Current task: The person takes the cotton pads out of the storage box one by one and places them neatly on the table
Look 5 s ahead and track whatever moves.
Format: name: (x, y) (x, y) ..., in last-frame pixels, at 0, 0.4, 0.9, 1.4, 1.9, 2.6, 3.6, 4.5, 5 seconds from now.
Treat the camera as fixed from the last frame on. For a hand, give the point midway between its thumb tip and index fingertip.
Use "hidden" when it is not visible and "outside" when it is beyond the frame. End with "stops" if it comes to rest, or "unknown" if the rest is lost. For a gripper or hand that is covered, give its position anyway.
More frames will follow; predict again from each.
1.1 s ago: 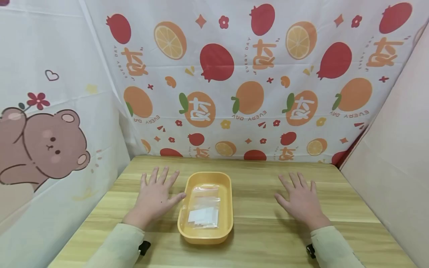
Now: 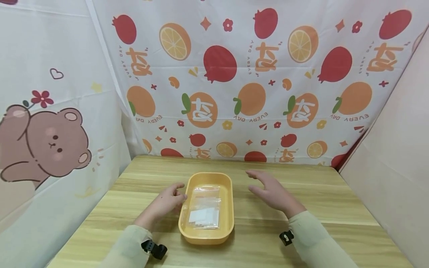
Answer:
cotton pad in clear zip bag: (204, 208) (204, 208) (204, 208) (202, 208) (202, 205) (201, 198) (222, 184) (256, 202) (250, 213)
right hand: (235, 179) (215, 179) (194, 186) (192, 193) (195, 195) (193, 179) (226, 170) (246, 192) (239, 200)

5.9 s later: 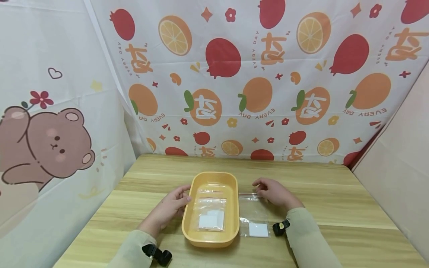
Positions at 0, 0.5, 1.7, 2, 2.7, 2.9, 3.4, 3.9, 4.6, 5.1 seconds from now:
right hand: (244, 190) (246, 184) (206, 188) (199, 187) (195, 195) (197, 196) (198, 195) (202, 195) (201, 193) (196, 191)

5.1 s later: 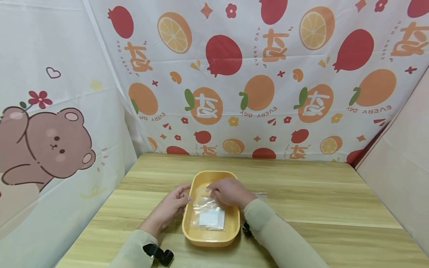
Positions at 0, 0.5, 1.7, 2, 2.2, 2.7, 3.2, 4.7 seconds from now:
cotton pad in clear zip bag: (208, 207) (207, 204) (206, 197) (216, 190) (226, 182) (263, 182) (277, 187) (286, 213)
right hand: (198, 191) (198, 182) (202, 176) (213, 169) (226, 167) (260, 168) (274, 172) (274, 198)

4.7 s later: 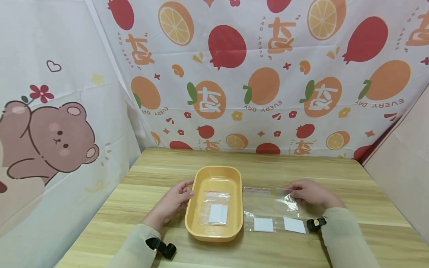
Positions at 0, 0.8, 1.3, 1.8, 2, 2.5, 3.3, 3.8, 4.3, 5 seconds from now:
right hand: (277, 194) (274, 194) (274, 190) (273, 182) (268, 181) (236, 187) (206, 190) (200, 194) (202, 197) (198, 193)

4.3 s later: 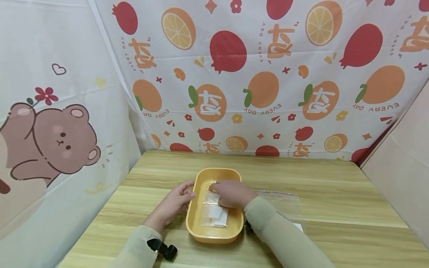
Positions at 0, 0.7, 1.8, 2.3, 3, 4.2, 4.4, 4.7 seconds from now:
cotton pad in clear zip bag: (213, 206) (211, 204) (214, 186) (240, 180) (296, 185) (319, 212) stops
right hand: (202, 198) (199, 194) (206, 174) (232, 168) (290, 173) (306, 197) stops

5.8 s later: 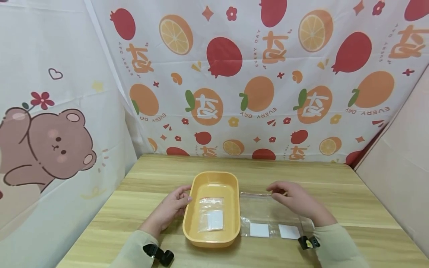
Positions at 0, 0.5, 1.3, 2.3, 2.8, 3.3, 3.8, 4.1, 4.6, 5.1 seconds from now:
cotton pad in clear zip bag: (211, 214) (211, 214) (211, 214) (211, 214) (210, 213) (206, 210) (207, 210) (206, 203) (209, 196) (216, 190)
right hand: (258, 194) (222, 192) (199, 197) (202, 202) (204, 202) (203, 198) (203, 200) (199, 196) (197, 185) (207, 177)

